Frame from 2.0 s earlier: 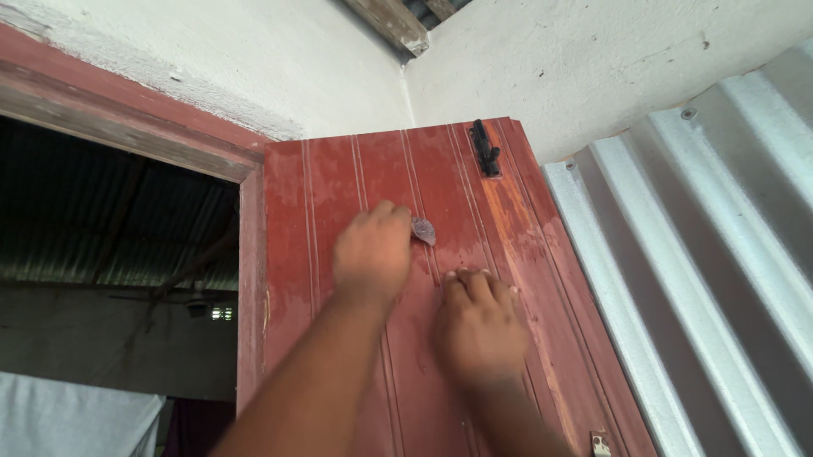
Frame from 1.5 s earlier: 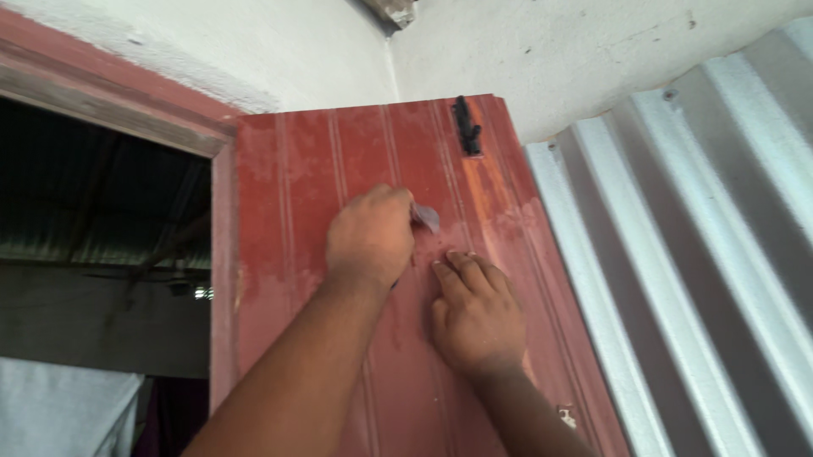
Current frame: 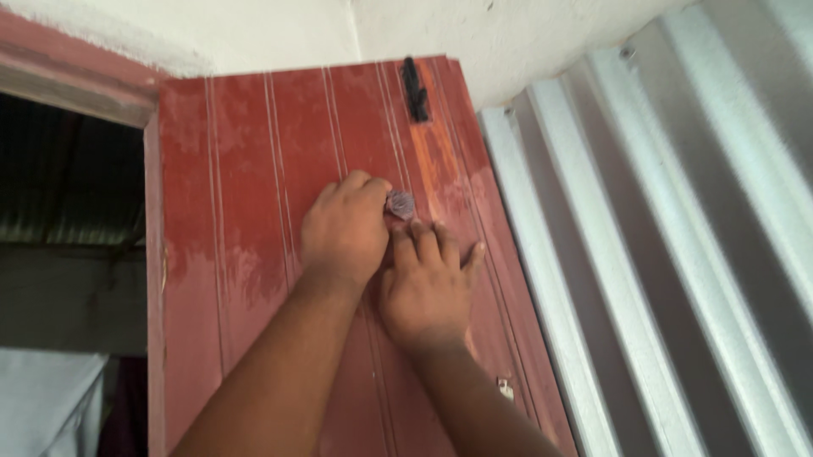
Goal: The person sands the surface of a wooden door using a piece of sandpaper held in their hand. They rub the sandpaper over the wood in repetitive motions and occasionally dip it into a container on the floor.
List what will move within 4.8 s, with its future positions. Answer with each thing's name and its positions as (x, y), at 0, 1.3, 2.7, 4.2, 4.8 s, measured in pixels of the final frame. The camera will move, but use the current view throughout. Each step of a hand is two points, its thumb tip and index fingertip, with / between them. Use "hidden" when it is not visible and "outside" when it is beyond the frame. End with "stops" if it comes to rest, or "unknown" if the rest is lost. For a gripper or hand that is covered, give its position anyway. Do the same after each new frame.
gray-purple rag-like piece of sandpaper: (399, 206) outside outside hidden outside
left hand: (380, 211)/(384, 189) outside outside outside unknown
right hand: (395, 270)/(403, 226) outside outside unknown

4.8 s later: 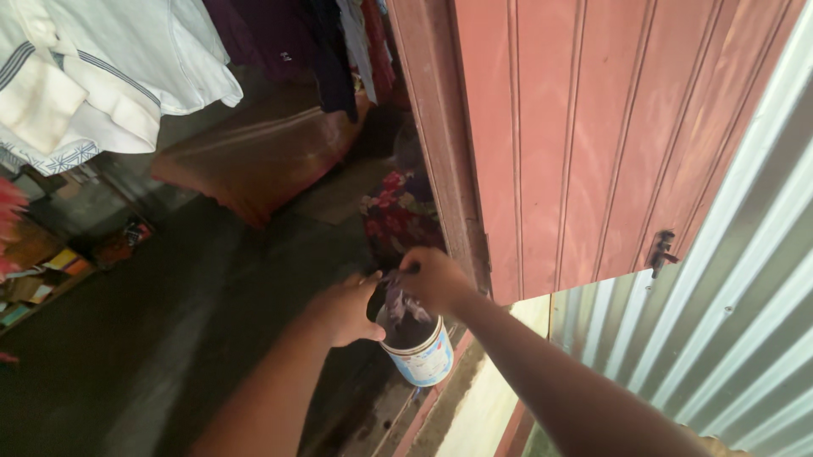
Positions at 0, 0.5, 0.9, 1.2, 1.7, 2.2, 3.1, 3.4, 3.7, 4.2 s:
gray-purple rag-like piece of sandpaper: (400, 305) (395, 299) (392, 312) (392, 313) (394, 305) (402, 313) (406, 304) (404, 304) (406, 328) hidden
left hand: (380, 336)/(379, 268) (384, 306)/(381, 299) (379, 294)/(379, 279) (376, 303)/(383, 280) (380, 296)/(383, 293) (381, 284)/(394, 286) (402, 287)/(403, 282) (399, 289)/(401, 283) (410, 284)/(406, 281) (403, 274)/(410, 265)
right hand: (402, 281)/(407, 278) (411, 270)/(402, 261) (402, 332)/(398, 309) (408, 334)/(403, 316) (404, 317)/(401, 290) (404, 304)/(398, 289) (400, 306)/(399, 301) (397, 312)/(398, 300) (388, 329)/(380, 315) (387, 308)/(381, 295)

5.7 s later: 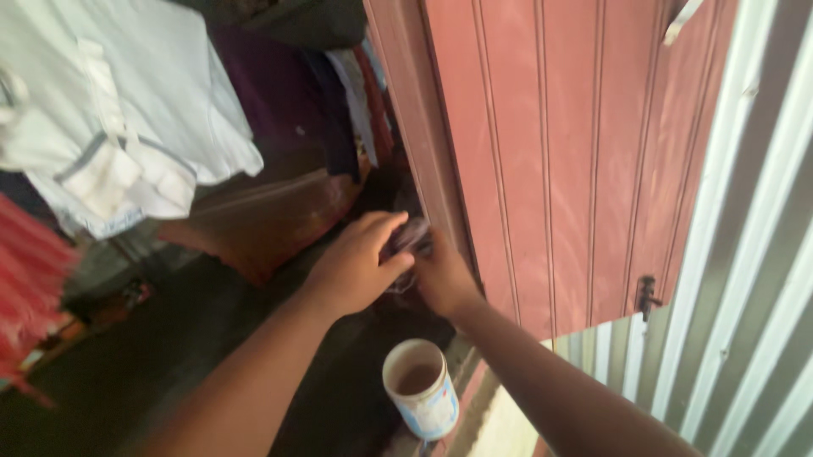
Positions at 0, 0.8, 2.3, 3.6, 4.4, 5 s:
gray-purple rag-like piece of sandpaper: (406, 249) (436, 162) outside outside outside outside
left hand: (405, 261)/(403, 216) (413, 128)/(420, 111) outside outside outside outside
right hand: (411, 256)/(413, 240) (465, 116)/(461, 106) outside outside outside outside

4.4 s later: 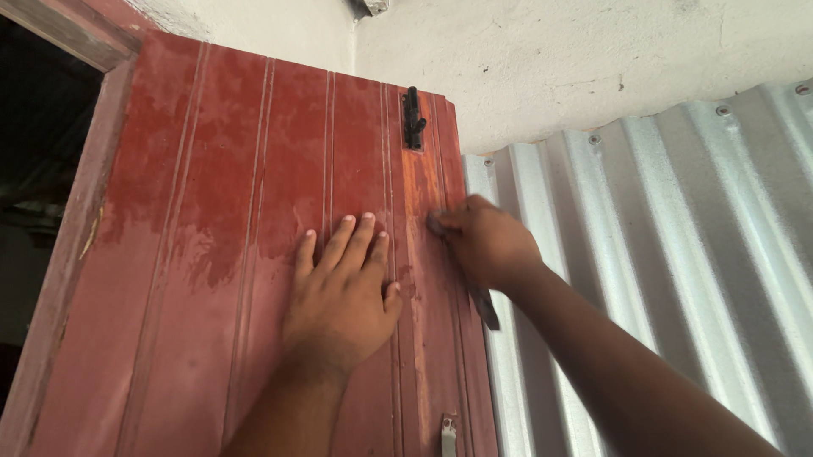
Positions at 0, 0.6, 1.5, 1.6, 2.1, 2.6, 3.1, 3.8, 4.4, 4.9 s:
gray-purple rag-like piece of sandpaper: (462, 260) (460, 268) (431, 260) (439, 280) (428, 288) (417, 283) (409, 282) (382, 245) (376, 253) (356, 262)
left hand: (392, 285)/(380, 228) (389, 289)/(379, 233) (370, 277)/(354, 220) (367, 277)/(353, 217) (354, 284)/(352, 228) (349, 286)/(348, 230) (334, 268)/(321, 220) (331, 275)/(319, 223) (326, 271)/(315, 226) (258, 288)/(244, 225)
right hand: (441, 229)/(434, 222) (435, 237)/(428, 232) (416, 237)/(405, 225) (416, 253)/(405, 247) (409, 261)/(397, 253) (399, 258)/(383, 247) (386, 258)/(380, 246) (369, 215)/(361, 204) (365, 226)/(355, 212) (346, 239)/(335, 222)

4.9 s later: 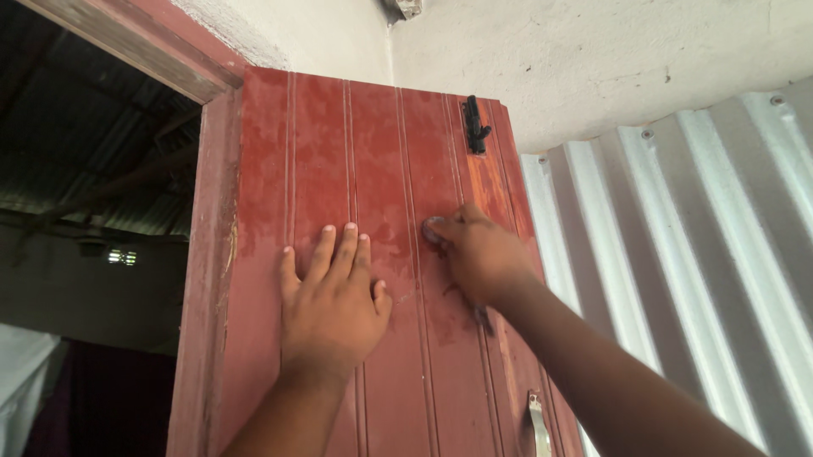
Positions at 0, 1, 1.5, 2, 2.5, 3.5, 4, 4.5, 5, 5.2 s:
gray-purple rag-like piece of sandpaper: (452, 260) (428, 260) (417, 259) (399, 240) (388, 262) (366, 274) (349, 271) (341, 271) (323, 260) (319, 287)
left hand: (377, 285)/(359, 233) (380, 284)/(364, 232) (359, 297)/(356, 249) (354, 295)/(351, 248) (329, 296)/(309, 248) (302, 316)/(305, 267) (298, 313)/(299, 268) (291, 311)/(281, 258) (287, 308)/(272, 255) (287, 307)/(273, 254)
right hand: (445, 240)/(430, 227) (423, 234)/(408, 226) (412, 234)/(393, 221) (392, 203)/(381, 200) (383, 236)/(373, 223) (368, 254)/(351, 236) (343, 264)/(331, 237) (342, 252)/(322, 239) (324, 248)/(304, 224) (315, 301)/(302, 265)

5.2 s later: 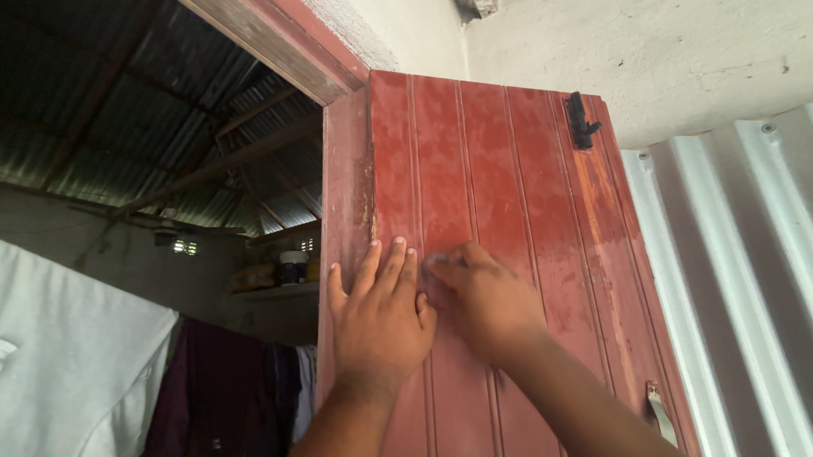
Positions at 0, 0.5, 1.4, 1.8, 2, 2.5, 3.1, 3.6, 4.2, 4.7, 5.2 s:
gray-purple rag-like piece of sandpaper: (448, 283) (442, 276) (431, 260) (425, 242) (417, 259) (407, 249) (406, 267) (411, 296) (424, 341) (428, 357) (447, 367)
left hand: (420, 300)/(406, 252) (416, 299)/(399, 250) (409, 294)/(375, 245) (404, 291)/(369, 246) (404, 292)/(367, 247) (404, 292)/(366, 248) (393, 286)/(363, 248) (369, 307)/(365, 296) (349, 312)/(356, 303) (361, 314)/(359, 309) (377, 319)/(367, 276)
right hand: (447, 295)/(431, 263) (431, 289)/(424, 259) (441, 247)/(413, 229) (426, 224)/(405, 211) (412, 277)/(398, 243) (408, 247)/(391, 224) (399, 283)/(384, 251) (414, 295)/(382, 272) (415, 299)/(378, 286) (426, 324)/(388, 306) (442, 342)/(409, 315)

